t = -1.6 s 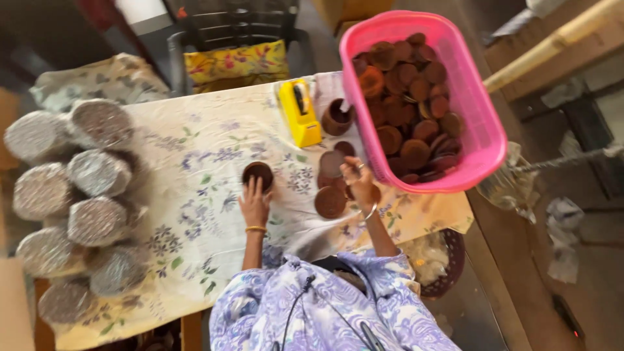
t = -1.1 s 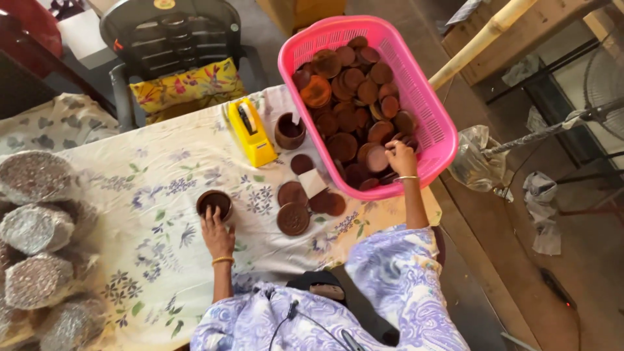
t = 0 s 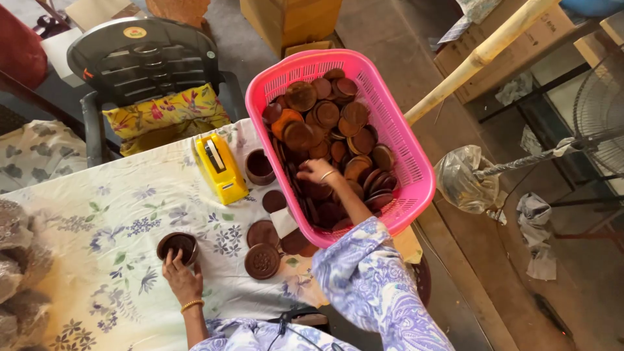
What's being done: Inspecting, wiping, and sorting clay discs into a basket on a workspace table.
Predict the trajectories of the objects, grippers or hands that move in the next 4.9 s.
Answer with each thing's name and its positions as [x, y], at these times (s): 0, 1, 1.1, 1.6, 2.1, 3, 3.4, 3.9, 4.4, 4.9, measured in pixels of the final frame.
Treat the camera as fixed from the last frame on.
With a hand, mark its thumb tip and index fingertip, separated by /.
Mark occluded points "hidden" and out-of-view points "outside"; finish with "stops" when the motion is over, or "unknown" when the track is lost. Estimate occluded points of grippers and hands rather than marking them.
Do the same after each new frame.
round brown disc holder: [177, 248] [178, 245] [177, 246] [179, 247] [177, 251] [177, 253] [178, 252] [192, 237] [176, 247] [188, 235]
dark brown carved disc: hidden hidden hidden hidden hidden hidden [354, 170] [282, 206] [190, 240] [197, 232]
left hand: [197, 261]/[179, 250] [198, 258]/[181, 246] [198, 258]/[180, 247] [200, 262]/[183, 249] [198, 262]/[181, 252] [198, 265]/[180, 254] [199, 265]/[182, 254] [195, 274]/[176, 253] [123, 314]/[81, 304] [126, 291]/[81, 289]
right hand: [296, 176]/[299, 162] [358, 139]/[382, 129] [360, 138]/[383, 128] [350, 127]/[351, 115] [348, 178]/[365, 152] [355, 144]/[363, 139] [355, 167]/[360, 153] [303, 194]/[305, 185] [209, 222]/[215, 217] [226, 214]/[231, 212]

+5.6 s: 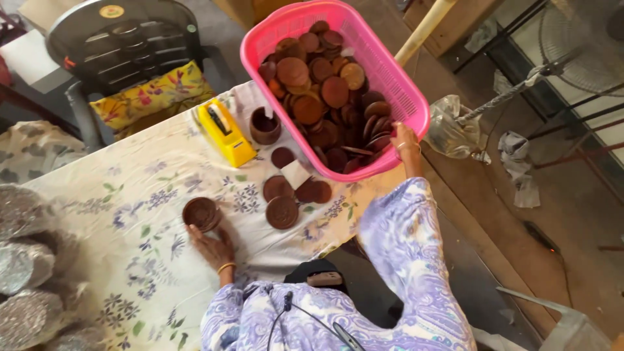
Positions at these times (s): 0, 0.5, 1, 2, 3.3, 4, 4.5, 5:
round brown disc holder: [201, 214] [211, 209] [212, 214] [215, 210] [212, 214] stops
left hand: [220, 228]/[189, 226] [231, 223]/[200, 218] [231, 226]/[202, 223] [233, 223]/[204, 219] [232, 227]/[202, 225] stops
right hand: [390, 136]/[393, 121] [393, 116]/[395, 116] [380, 108]/[380, 102] [362, 132]/[362, 123] [360, 107]/[363, 102] [338, 107]/[350, 102] [338, 109]/[348, 116] [344, 87]/[348, 87]

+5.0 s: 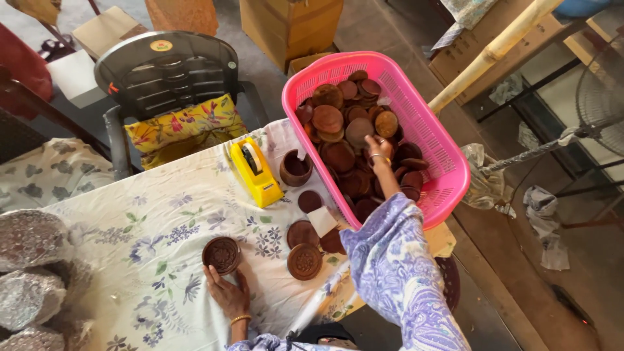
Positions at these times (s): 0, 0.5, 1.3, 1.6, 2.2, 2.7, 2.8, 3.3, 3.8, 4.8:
round brown disc holder: [221, 255] [222, 255] [218, 241] [220, 237] [222, 240] [222, 241] [222, 240] [221, 240] [218, 242] [226, 252]
brown carved disc: hidden [361, 126] [283, 174] [236, 229] [224, 238] [222, 238] [222, 238] [220, 236] [220, 235] [238, 240]
left hand: [239, 270]/[209, 266] [239, 270]/[210, 266] [235, 255]/[207, 253] [240, 252]/[209, 251] [242, 252]/[210, 249] [239, 253]/[210, 249] [240, 254]/[210, 249] [239, 252]/[202, 256] [238, 254]/[199, 257] [247, 256]/[209, 252]
right hand: [366, 135]/[370, 134] [366, 133]/[376, 126] [303, 174]/[302, 166] [250, 220]/[250, 217] [239, 246]/[235, 230] [240, 253]/[233, 232] [242, 257]/[233, 231] [215, 252]/[230, 208] [211, 255]/[229, 208] [235, 255]/[234, 225]

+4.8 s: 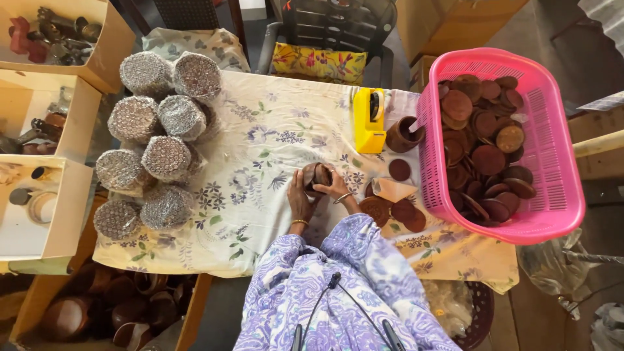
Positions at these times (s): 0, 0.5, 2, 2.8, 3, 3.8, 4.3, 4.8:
round brown disc holder: [312, 178] [307, 176] [305, 147] stops
brown carved disc: [321, 176] [323, 176] [317, 204] [324, 194] [322, 194] hidden hidden hidden
small white wiping sheet: [392, 189] [392, 189] [387, 185] [362, 214] [348, 203] [338, 187] [341, 192] [337, 187]
left hand: [322, 194]/[299, 170] [307, 185]/[292, 170] [320, 219]/[308, 197] [325, 194]/[315, 184] [326, 199]/[316, 181] [333, 195]/[333, 190] [332, 190]/[330, 180] [332, 198]/[329, 193]
right hand: [313, 187]/[323, 164] [313, 187]/[328, 158] [372, 193]/[389, 177] [374, 215]/[371, 211] [359, 209]/[358, 197] [349, 195]/[347, 183] [348, 193]/[353, 182] [333, 203]/[343, 182]

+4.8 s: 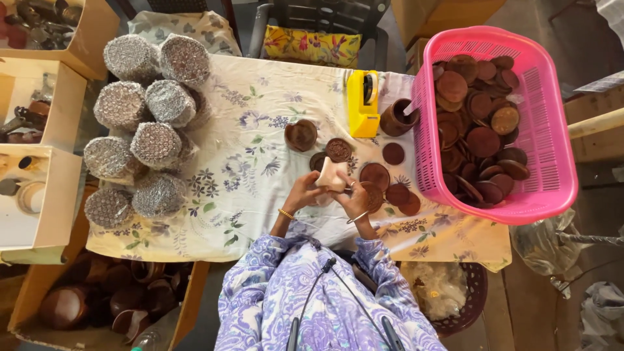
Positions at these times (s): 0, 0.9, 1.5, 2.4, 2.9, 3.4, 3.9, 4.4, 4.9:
brown carved disc: hidden [316, 188] [359, 97] [302, 248] [286, 309] [388, 261] [339, 176] [310, 160] [310, 171]
small white wiping sheet: [332, 175] [346, 176] [364, 108] [303, 227] [262, 317] [370, 247] [342, 152] [327, 157] [310, 162]
left hand: [327, 187]/[324, 182] [320, 185]/[310, 179] [393, 234]/[393, 224] [281, 94]/[277, 83] [36, 38]/[32, 27] [277, 245]/[291, 210] [329, 151]/[334, 143] [288, 151]/[314, 148] [283, 153]/[316, 150]
right hand: [328, 192]/[338, 171] [347, 180]/[354, 168] [365, 115]/[362, 102] [300, 230]/[287, 216] [268, 325]/[257, 330] [381, 241]/[369, 234] [346, 155]/[341, 153] [297, 189]/[311, 157] [306, 172]/[303, 157]

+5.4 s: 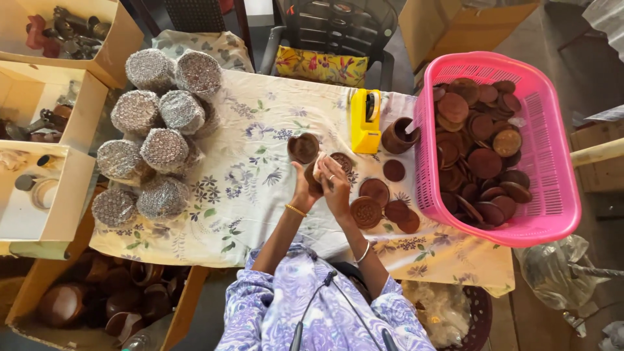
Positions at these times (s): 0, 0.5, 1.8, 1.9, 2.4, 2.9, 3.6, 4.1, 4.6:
small white wiping sheet: [325, 164] [315, 175] [310, 176] [317, 170] [324, 171] hidden hidden hidden hidden
left hand: [292, 161]/[324, 157] [292, 157]/[321, 151] [285, 164]/[323, 167] [295, 166]/[327, 171] [293, 165]/[327, 164] [289, 164]/[323, 162] [287, 167]/[318, 161] [288, 168]/[317, 163] [302, 166]/[327, 162]
right hand: [323, 173]/[321, 159] [314, 184]/[312, 173] [306, 190]/[304, 178] [311, 178]/[312, 168] [323, 178]/[322, 167] [313, 187]/[314, 169] [311, 189]/[315, 170] [305, 192]/[311, 169] [314, 189]/[324, 167]

